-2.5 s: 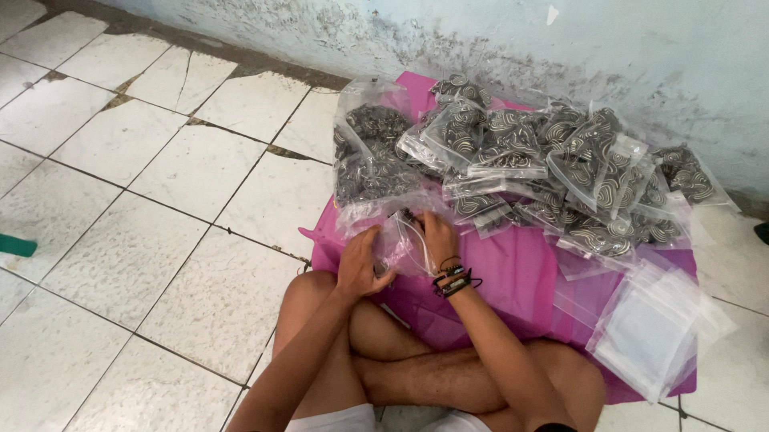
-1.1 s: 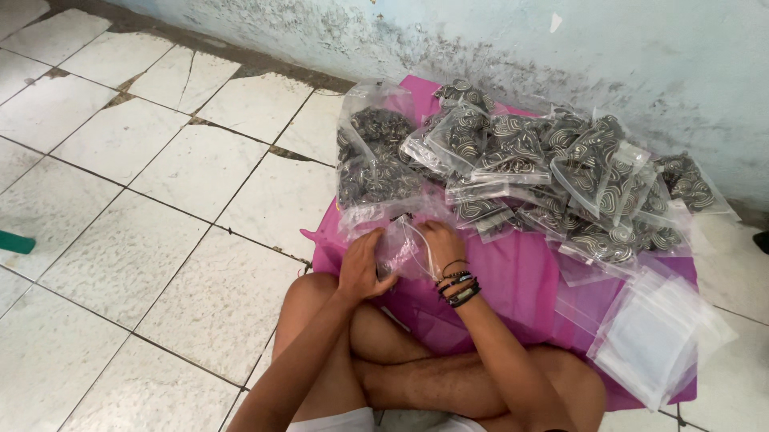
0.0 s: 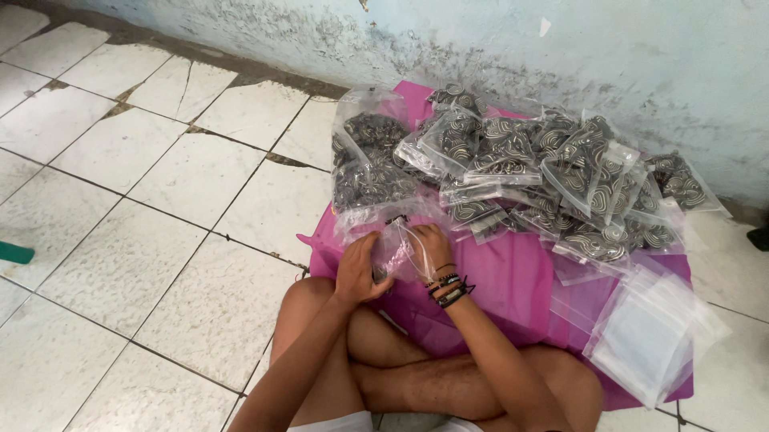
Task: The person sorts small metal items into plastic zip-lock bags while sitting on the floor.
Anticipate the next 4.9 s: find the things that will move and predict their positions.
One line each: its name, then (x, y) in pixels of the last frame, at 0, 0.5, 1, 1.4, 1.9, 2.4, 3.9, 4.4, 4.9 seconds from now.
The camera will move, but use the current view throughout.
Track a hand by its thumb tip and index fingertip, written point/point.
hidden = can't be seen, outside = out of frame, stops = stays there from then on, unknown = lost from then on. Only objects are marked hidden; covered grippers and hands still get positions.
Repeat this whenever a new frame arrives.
small dark metal piece: hidden hidden (423, 230) (411, 245) hidden hidden hidden hidden hidden
right hand: (414, 231)/(412, 236) (410, 235)/(410, 234) (420, 236)/(422, 225) (415, 249)/(409, 243) (428, 221)/(430, 215) (418, 246)/(415, 244) (421, 227)/(418, 221) (404, 230)/(412, 224) (398, 213)/(403, 225)

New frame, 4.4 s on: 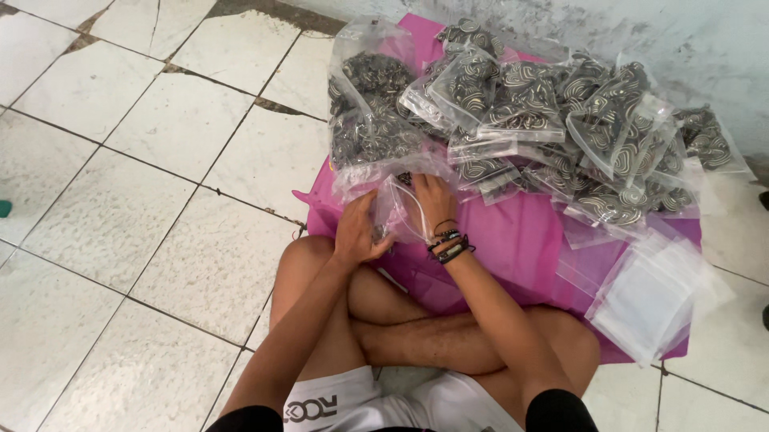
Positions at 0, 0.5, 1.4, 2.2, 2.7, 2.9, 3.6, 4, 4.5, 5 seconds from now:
small dark metal piece: hidden hidden (421, 185) (413, 206) hidden hidden hidden hidden hidden hidden
right hand: (407, 187)/(415, 180) (401, 169)/(406, 182) (421, 193)/(425, 183) (421, 211)/(421, 194) (433, 208)/(432, 198) (415, 195)/(413, 179) (402, 178)/(413, 188) (402, 178)/(410, 187) (404, 178)/(411, 188) (415, 181)/(415, 183)

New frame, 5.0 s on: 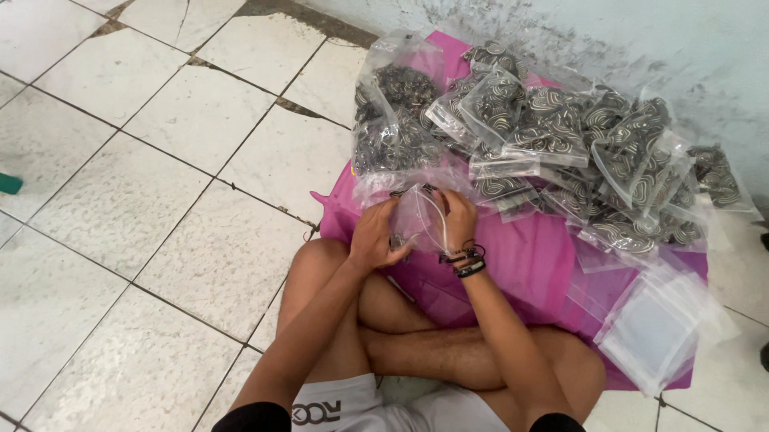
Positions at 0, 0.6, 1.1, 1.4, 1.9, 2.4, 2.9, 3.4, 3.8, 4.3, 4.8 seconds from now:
small dark metal piece: hidden hidden hidden hidden hidden hidden (461, 195) (436, 211) hidden hidden hidden
right hand: (435, 192)/(435, 194) (424, 191)/(428, 190) (414, 195)/(421, 199) (418, 185)/(422, 194) (424, 189)/(425, 196) (430, 194)/(426, 192) (460, 204)/(466, 196) (439, 216)/(438, 212) (432, 220)/(428, 208) (439, 213)/(439, 203) (420, 191)/(421, 192)

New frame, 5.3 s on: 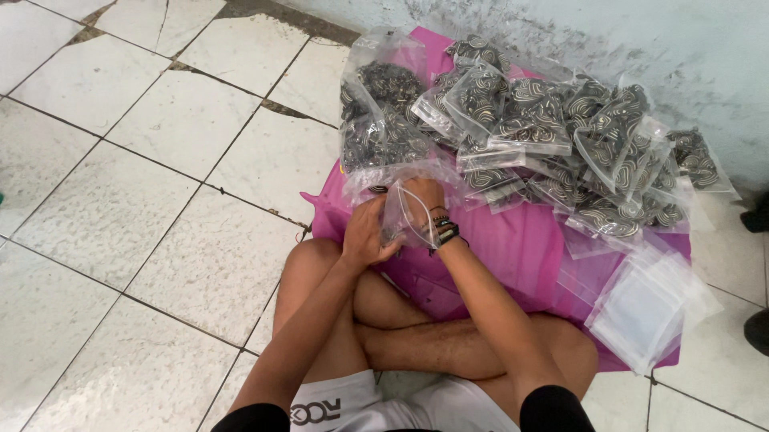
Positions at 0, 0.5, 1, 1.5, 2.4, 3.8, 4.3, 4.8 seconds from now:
right hand: (403, 185)/(409, 196) (395, 171)/(395, 161) (369, 133)/(391, 98) (363, 122)/(386, 104) (406, 176)/(416, 190) (420, 199)/(424, 184) (419, 190)/(428, 186) (423, 185)/(432, 185)

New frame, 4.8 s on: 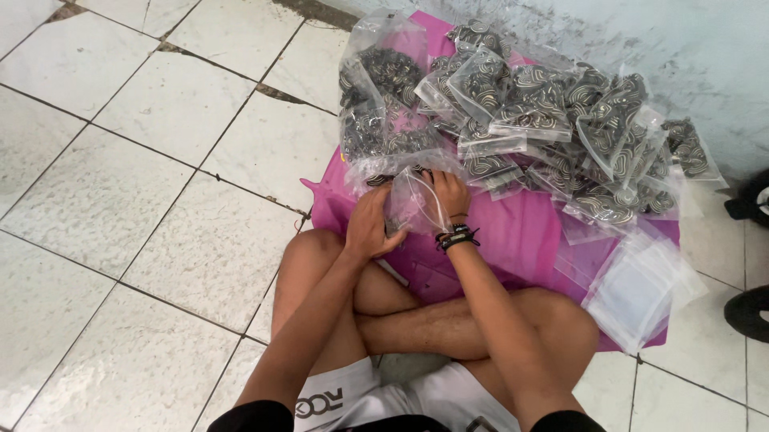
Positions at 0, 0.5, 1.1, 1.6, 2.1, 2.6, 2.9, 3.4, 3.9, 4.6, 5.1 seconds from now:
right hand: (424, 174)/(433, 174) (422, 174)/(430, 173) (425, 177)/(426, 171) (427, 177)/(428, 170) (425, 179)/(426, 170) (432, 172)/(433, 178) (422, 176)/(431, 180) (430, 174)/(433, 180) (427, 185)/(430, 169) (436, 184)/(434, 175) (424, 183)/(427, 172)

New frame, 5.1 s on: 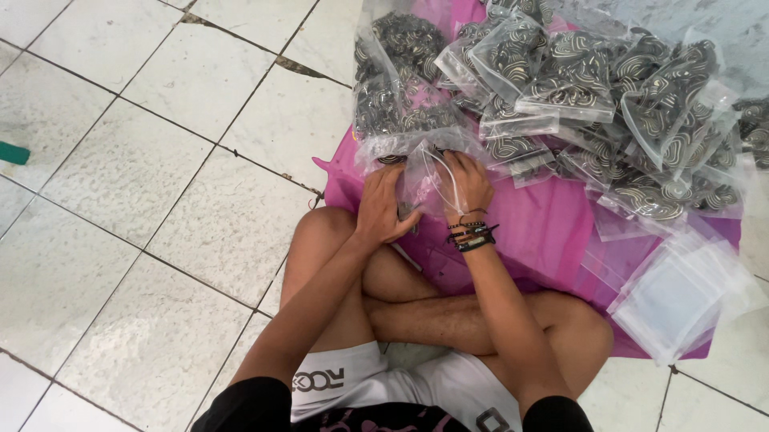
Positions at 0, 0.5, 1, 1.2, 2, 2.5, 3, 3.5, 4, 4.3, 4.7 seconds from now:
small dark metal piece: hidden hidden hidden hidden hidden hidden hidden hidden (456, 149) (464, 154) (461, 167)
right hand: (440, 164)/(445, 153) (441, 161)/(446, 155) (467, 161)/(474, 153) (463, 172)/(472, 163) (488, 160)/(486, 155) (441, 173)/(444, 147) (447, 160)/(442, 155) (441, 154)/(442, 152) (456, 155)/(463, 148) (468, 158)/(473, 150) (464, 170)/(469, 159)

